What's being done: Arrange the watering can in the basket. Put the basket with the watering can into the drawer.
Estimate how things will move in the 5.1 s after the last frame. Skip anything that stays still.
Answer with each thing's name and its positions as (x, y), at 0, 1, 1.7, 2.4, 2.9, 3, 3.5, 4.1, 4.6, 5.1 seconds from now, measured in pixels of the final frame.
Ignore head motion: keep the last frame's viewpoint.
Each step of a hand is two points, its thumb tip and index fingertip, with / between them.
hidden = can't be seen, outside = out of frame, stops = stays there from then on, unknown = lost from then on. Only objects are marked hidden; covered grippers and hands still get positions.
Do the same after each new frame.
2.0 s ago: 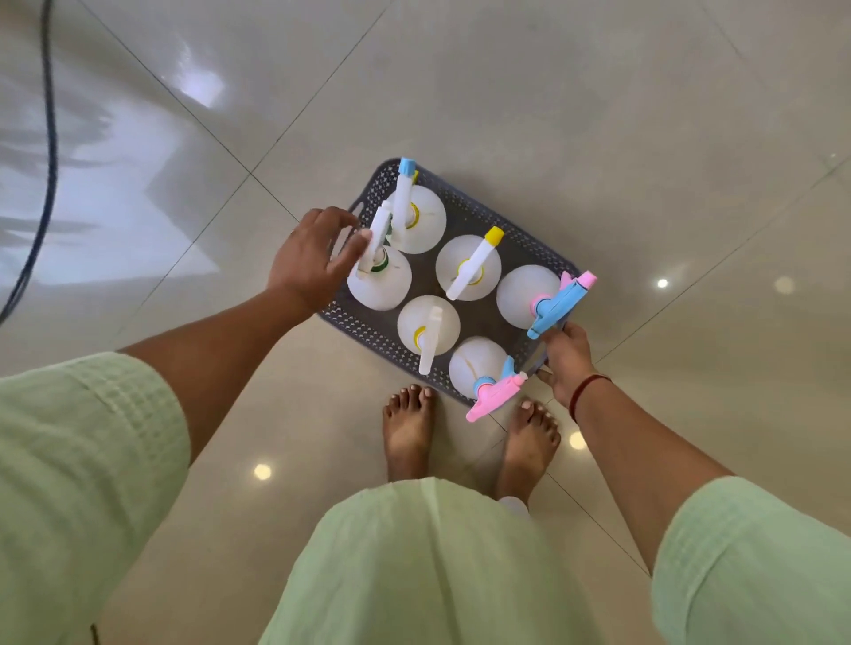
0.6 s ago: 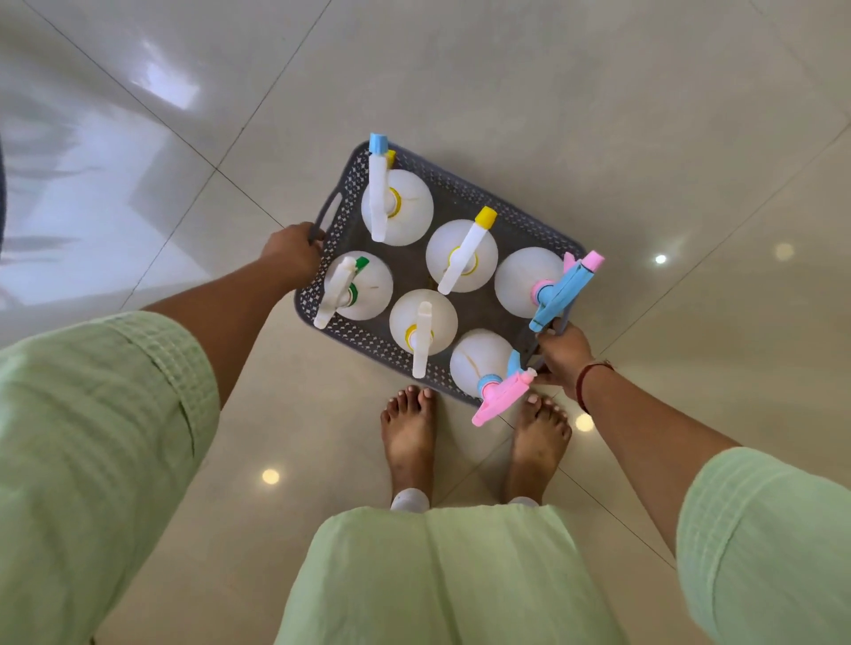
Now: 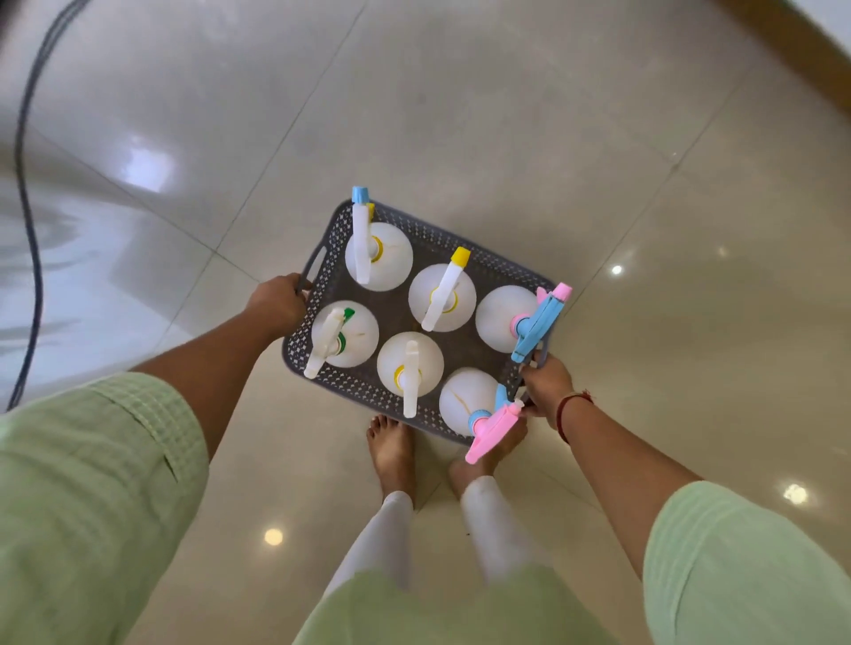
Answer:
grey perforated plastic basket: (422, 323) (718, 227) (842, 273) (816, 307) (797, 321) (798, 322) (806, 329) (796, 333) stops
white spray bottle with green collar: (342, 335) (620, 197) (794, 196) (808, 236) (797, 260) (798, 262) (807, 267) (804, 273) stops
left hand: (353, 343)/(353, 321) (621, 98)/(609, 107) (834, 114)/(812, 128) outside outside/(842, 233) outside/(843, 235) outside outside (849, 31)/outside outside
right hand: (519, 364)/(521, 364) (809, 343)/(788, 334) outside/(842, 396) (762, 396)/(762, 392) (738, 394)/(731, 390) (736, 395)/(732, 391) (748, 396)/(730, 395) (779, 367)/(746, 366) outside outside

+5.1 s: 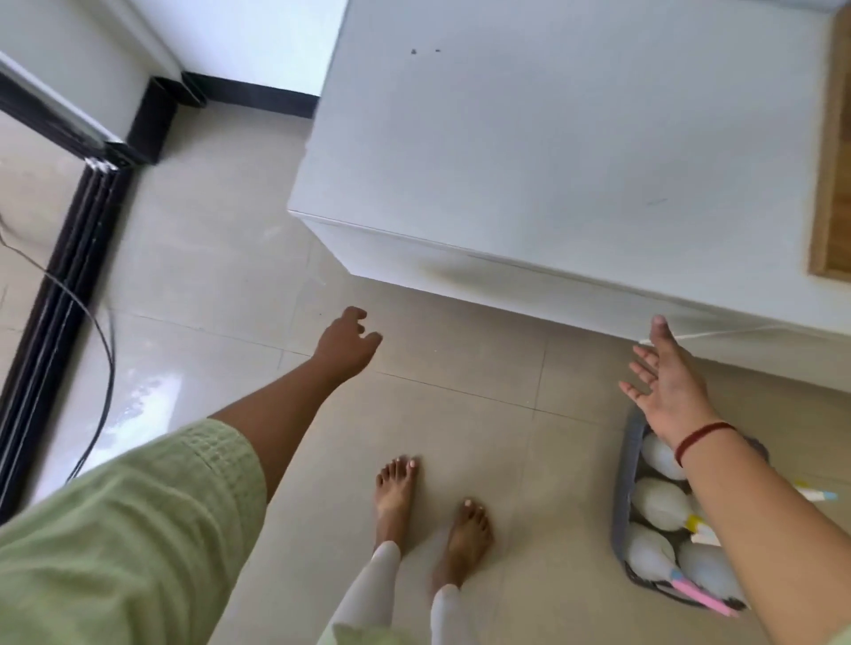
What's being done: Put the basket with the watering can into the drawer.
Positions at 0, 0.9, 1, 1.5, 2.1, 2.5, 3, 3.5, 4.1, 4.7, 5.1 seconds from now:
white cabinet drawer: (492, 286) (512, 289) (508, 288) (509, 292) (492, 349) (475, 349) (479, 352) (450, 387) stops
left hand: (379, 333)/(363, 315) (348, 205)/(320, 209) (352, 203)/(322, 211) (339, 210)/(306, 232) (315, 325)/(281, 332) (304, 367)/(269, 372) (320, 395)/(281, 337) (588, 456)/(589, 390) (842, 536)/outside (742, 434)/(749, 415) (696, 426)/(696, 409)
right hand: (653, 316)/(646, 328) (668, 266)/(696, 308) (665, 265)/(705, 307) (664, 267)/(707, 331) (636, 388)/(672, 432) (623, 429)/(660, 463) (661, 477)/(705, 540) (819, 574)/outside outside (726, 621)/(714, 627) (682, 584)/(671, 576)

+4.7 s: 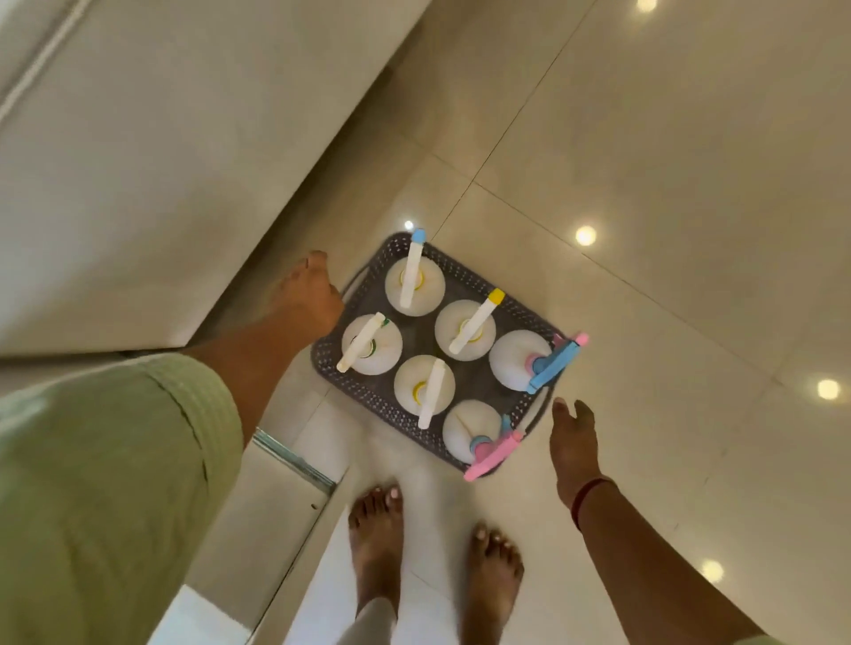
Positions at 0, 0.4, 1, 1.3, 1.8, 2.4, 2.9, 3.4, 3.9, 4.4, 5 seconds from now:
grey perforated plastic basket: (443, 354) (441, 353) (452, 366) (479, 369) (489, 394) hidden hidden hidden hidden outside outside
white spray bottle with green collar: (370, 344) (369, 346) (374, 359) (380, 362) (287, 386) hidden outside outside outside outside outside
left hand: (327, 287)/(317, 257) (347, 300)/(336, 282) (347, 305)/(342, 304) (339, 295)/(339, 299) (171, 265)/(197, 277) unknown
right hand: (559, 402)/(574, 402) (523, 404)/(518, 403) (553, 415)/(549, 406) (606, 422)/(596, 411) (809, 390)/(830, 383) unknown

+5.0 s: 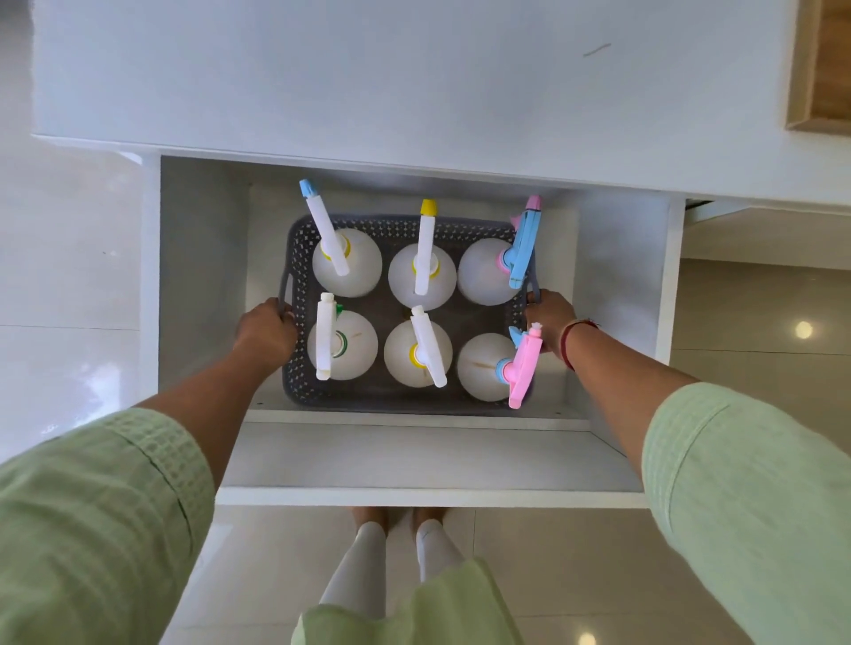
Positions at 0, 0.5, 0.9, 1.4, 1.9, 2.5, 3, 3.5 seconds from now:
grey perforated plastic basket: (412, 314) (398, 292) (396, 299) (233, 488) (233, 488) (233, 488) (233, 488) hidden
white cabinet drawer: (412, 359) (412, 359) (412, 359) (412, 359) (398, 372) (398, 323) (403, 266) (420, 210)
left hand: (282, 310)/(284, 311) (284, 302)/(286, 301) (287, 306)/(286, 306) (319, 423)/(293, 373) (344, 502)/(350, 408) (348, 409)/(326, 308) (353, 298)/(309, 191) (358, 187)/(323, 68)
right hand: (530, 308)/(523, 314) (519, 289)/(518, 297) (520, 294)/(526, 289) (521, 413)/(527, 386) (487, 498)/(488, 453) (495, 417)/(515, 354) (515, 325)/(542, 190) (523, 218)/(553, 76)

